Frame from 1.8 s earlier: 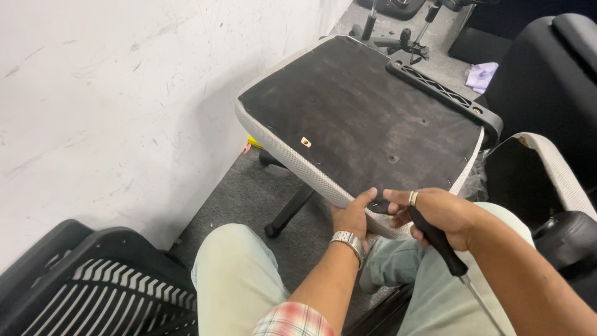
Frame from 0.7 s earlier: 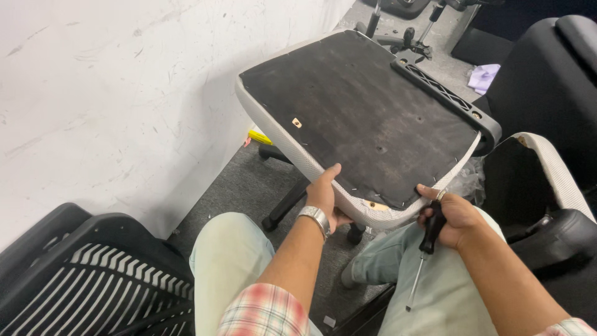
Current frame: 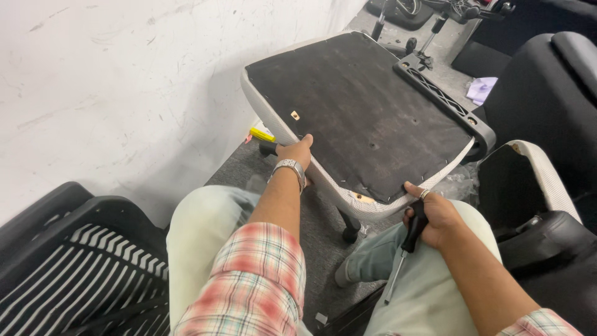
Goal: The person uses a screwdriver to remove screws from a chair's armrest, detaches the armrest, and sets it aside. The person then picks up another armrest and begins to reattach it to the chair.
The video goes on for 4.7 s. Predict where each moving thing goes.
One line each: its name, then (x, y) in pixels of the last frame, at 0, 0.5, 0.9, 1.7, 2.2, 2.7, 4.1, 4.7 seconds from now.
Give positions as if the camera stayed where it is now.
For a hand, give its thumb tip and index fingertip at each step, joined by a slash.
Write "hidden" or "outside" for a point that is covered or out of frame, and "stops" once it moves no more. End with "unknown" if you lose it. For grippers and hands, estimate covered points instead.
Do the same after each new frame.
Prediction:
black-handled screwdriver: (408, 246) (406, 240) (413, 237) (411, 223) (405, 236) (392, 269) (377, 235) (363, 233)
black chair seat with grey mesh edge: (359, 118) (355, 114) (345, 119) (327, 121) (320, 119) (322, 117) (321, 106) (329, 109)
left hand: (310, 137)/(281, 145) (310, 134)/(301, 148) (307, 148)/(305, 161) (308, 168)/(301, 178) (296, 166)/(268, 178) (267, 140)/(242, 157) (308, 157)/(288, 178) (300, 173)/(276, 194)
right hand: (406, 184)/(413, 193) (414, 182)/(418, 184) (420, 179)/(426, 179) (438, 166)/(428, 170) (412, 167)/(409, 180) (396, 192)/(392, 206) (413, 171)/(397, 185) (376, 164)/(373, 172)

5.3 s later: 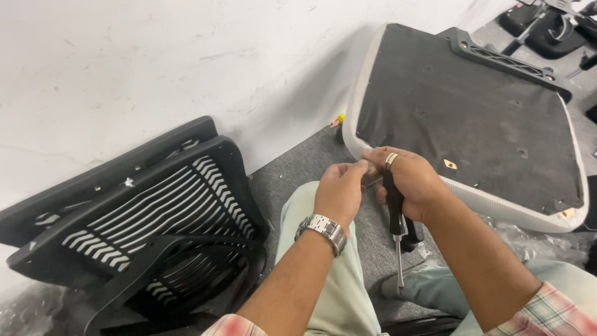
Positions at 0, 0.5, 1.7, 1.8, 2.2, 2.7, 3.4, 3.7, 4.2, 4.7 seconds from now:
black-handled screwdriver: (396, 228) (326, 234) (262, 246) (263, 246) (273, 246) (305, 220) (356, 180) (405, 197) (460, 254) (539, 310)
black chair seat with grey mesh edge: (464, 126) (547, 129) stops
black plastic loop armrest: (177, 280) (177, 280) (194, 276) (195, 279) (201, 276) (205, 235) (209, 157) (217, 140) (291, 127) (378, 160)
left hand: (365, 162)/(362, 167) (261, 184)/(269, 187) (178, 275)/(151, 247) (176, 286)/(149, 259) (194, 279)/(176, 257) (221, 221)/(212, 204) (233, 145)/(227, 125) (247, 135)/(240, 87) (315, 122)/(317, 88) (407, 173)/(402, 135)
right hand: (372, 150)/(363, 160) (257, 180)/(266, 194) (199, 208)/(215, 219) (203, 207)/(217, 220) (214, 207)/(226, 217) (245, 177)/(253, 189) (314, 73)/(306, 100) (351, 111)/(340, 99) (426, 130)/(405, 132) (501, 176)/(481, 188)

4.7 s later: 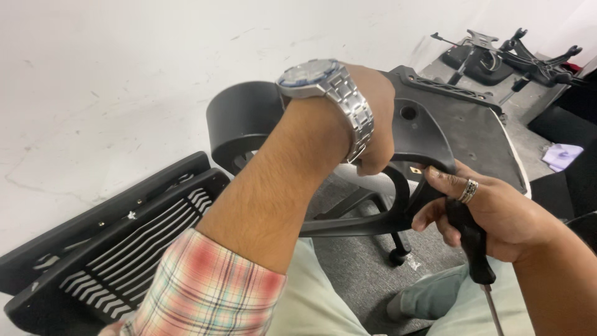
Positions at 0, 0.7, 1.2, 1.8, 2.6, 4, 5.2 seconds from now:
black-handled screwdriver: (482, 273) (505, 272) (513, 275) (470, 275) (472, 274) (468, 264) (444, 275)
black plastic loop armrest: (336, 163) (418, 196) (422, 200) (392, 196) (393, 199) (404, 149) (410, 194)
left hand: (355, 168)/(350, 141) (347, 190)/(345, 155) (372, 189)/(367, 157) (406, 189)/(406, 180) (365, 165)/(352, 154) (300, 155)/(306, 165) (469, 211)/(477, 192)
right hand: (434, 168)/(426, 181) (513, 196)/(562, 191) (501, 204)/(543, 190) (425, 204)/(430, 199) (451, 209)/(449, 214) (484, 191)/(478, 202) (470, 214)/(468, 214)

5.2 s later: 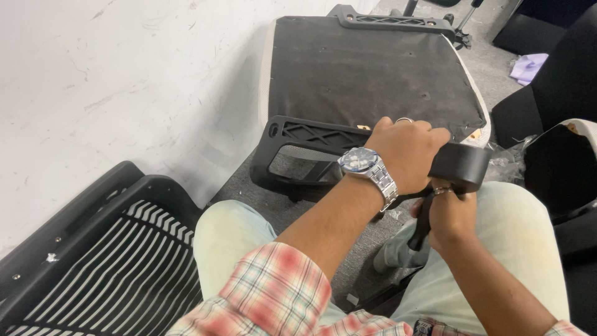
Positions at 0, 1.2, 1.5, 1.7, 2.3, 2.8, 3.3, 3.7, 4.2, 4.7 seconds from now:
black-handled screwdriver: (416, 242) (434, 204) (434, 196) (442, 188) (450, 185) (431, 212) (422, 208) (421, 201) (417, 199) (411, 195)
black plastic loop armrest: (368, 163) (405, 170) (409, 174) (411, 171) (403, 169) (401, 165) (401, 166) (400, 163) (399, 164) (394, 161)
left hand: (430, 172)/(435, 148) (340, 170)/(326, 165) (348, 172)/(336, 168) (355, 171)/(340, 165) (364, 173)/(331, 169) (364, 176)/(325, 171) (369, 166)/(324, 163) (365, 160)/(320, 157) (362, 161)/(318, 156) (355, 158)/(313, 151)
right hand: (434, 171)/(433, 171) (482, 162)/(471, 159) (478, 156)/(471, 154) (498, 149)/(484, 144) (493, 132)/(483, 138) (459, 138)/(429, 157) (451, 138)/(430, 151) (444, 132)/(430, 144) (436, 128)/(431, 142) (433, 127)/(430, 145)

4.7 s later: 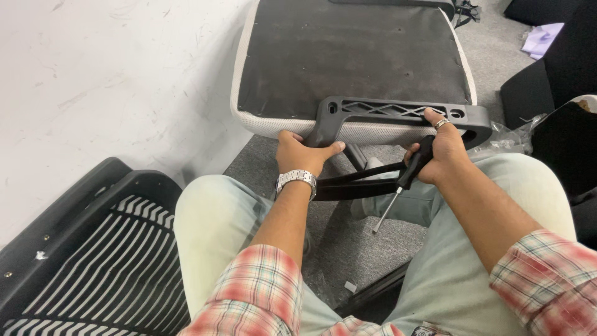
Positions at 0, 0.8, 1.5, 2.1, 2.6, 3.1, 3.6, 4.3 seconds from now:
black-handled screwdriver: (404, 183) (406, 187) (412, 190) (413, 192) (416, 200) (408, 196) (408, 199) (406, 214)
black chair seat with grey mesh edge: (353, 62) (352, 64) (354, 67) (352, 73) (354, 73) (352, 72) (349, 76) (349, 76)
black plastic loop armrest: (384, 147) (389, 148) (394, 152) (396, 159) (398, 162) (403, 157) (404, 157) (397, 157)
left hand: (343, 146)/(299, 140) (345, 145)/(302, 142) (281, 114)/(266, 140) (273, 124)/(269, 131) (277, 133)/(247, 164) (358, 176)/(329, 159) (358, 171)/(332, 151) (356, 171)/(325, 144)
right hand: (427, 110)/(424, 129) (436, 111)/(429, 128) (438, 120)/(431, 134) (441, 123)/(434, 134) (445, 119)/(432, 138) (445, 126)/(432, 138) (446, 121)/(435, 140) (444, 122)/(417, 153)

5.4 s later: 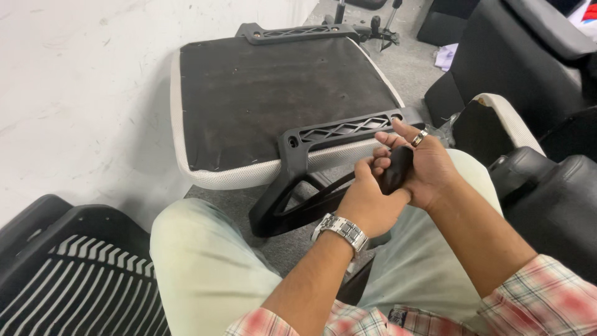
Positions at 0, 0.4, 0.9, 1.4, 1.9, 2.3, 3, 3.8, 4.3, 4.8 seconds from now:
black-handled screwdriver: (390, 182) (381, 175) (387, 160) (401, 139) (404, 168) (396, 173) (424, 229) outside outside hidden
left hand: (404, 194)/(371, 166) (400, 179)/(371, 163) (407, 155)/(392, 144) (421, 130)/(412, 127) (411, 121)/(422, 137) (418, 141)/(411, 156) (473, 196)/(457, 163) outside/(565, 278) outside outside
right hand: (396, 118)/(382, 136) (406, 120)/(391, 130) (425, 110)/(410, 117) (436, 103)/(423, 109) (451, 117)/(435, 123) (463, 123)/(448, 129) (522, 176)/(500, 178) outside/(563, 285) outside outside

